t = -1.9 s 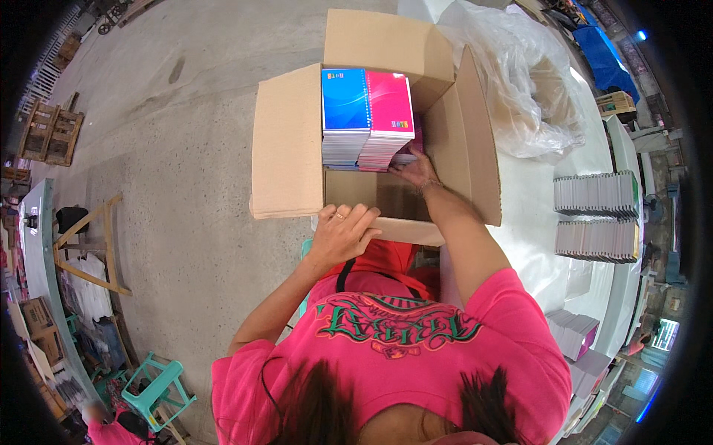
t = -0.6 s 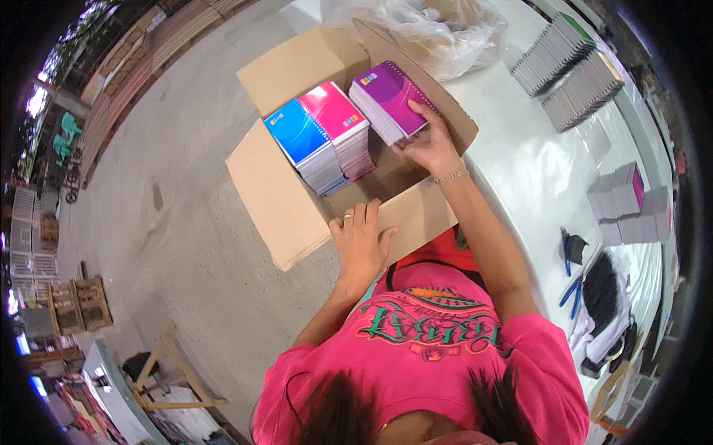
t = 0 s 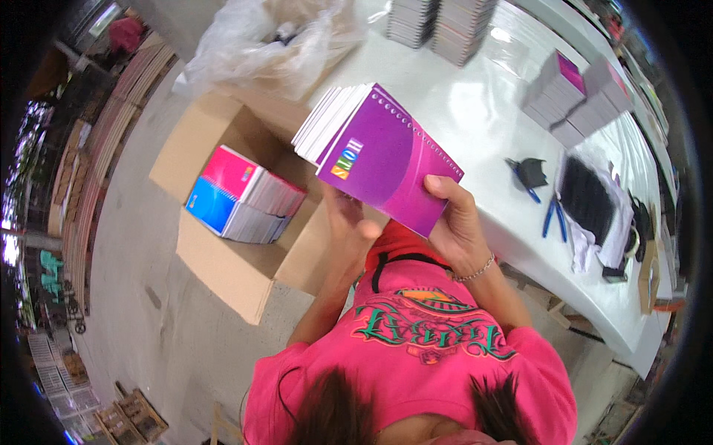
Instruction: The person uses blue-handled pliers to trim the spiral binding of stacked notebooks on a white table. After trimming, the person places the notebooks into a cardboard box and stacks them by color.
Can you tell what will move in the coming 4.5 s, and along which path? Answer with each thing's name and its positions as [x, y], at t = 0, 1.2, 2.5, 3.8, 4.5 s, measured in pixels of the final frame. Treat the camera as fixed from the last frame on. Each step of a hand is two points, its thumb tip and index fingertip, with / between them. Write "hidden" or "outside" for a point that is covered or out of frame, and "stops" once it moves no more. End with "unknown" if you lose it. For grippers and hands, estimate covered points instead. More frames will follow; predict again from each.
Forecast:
stack of purple notebooks: [381, 155] [490, 113] [570, 50] hidden hidden
left hand: [373, 212]/[344, 151] [492, 124]/[476, 83] [577, 34]/[546, 51] [568, 62]/[550, 43] [412, 208]/[401, 195]
right hand: [428, 177]/[405, 159] [502, 146]/[497, 107] [585, 217]/[586, 208] [485, 263]/[483, 251] [467, 240]/[475, 232]

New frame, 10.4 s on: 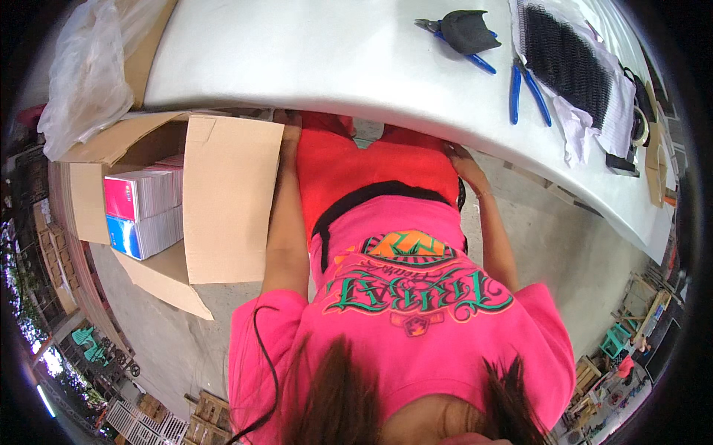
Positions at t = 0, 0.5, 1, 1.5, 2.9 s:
left hand: [293, 108]/[287, 106] [307, 93]/[297, 93] [298, 104]/[290, 103] [296, 106]/[289, 105] [263, 119]/[267, 105]
right hand: [442, 152]/[441, 142] [457, 166]/[455, 162] [450, 158]/[450, 160] [450, 162]/[448, 157] [454, 154]/[449, 148]

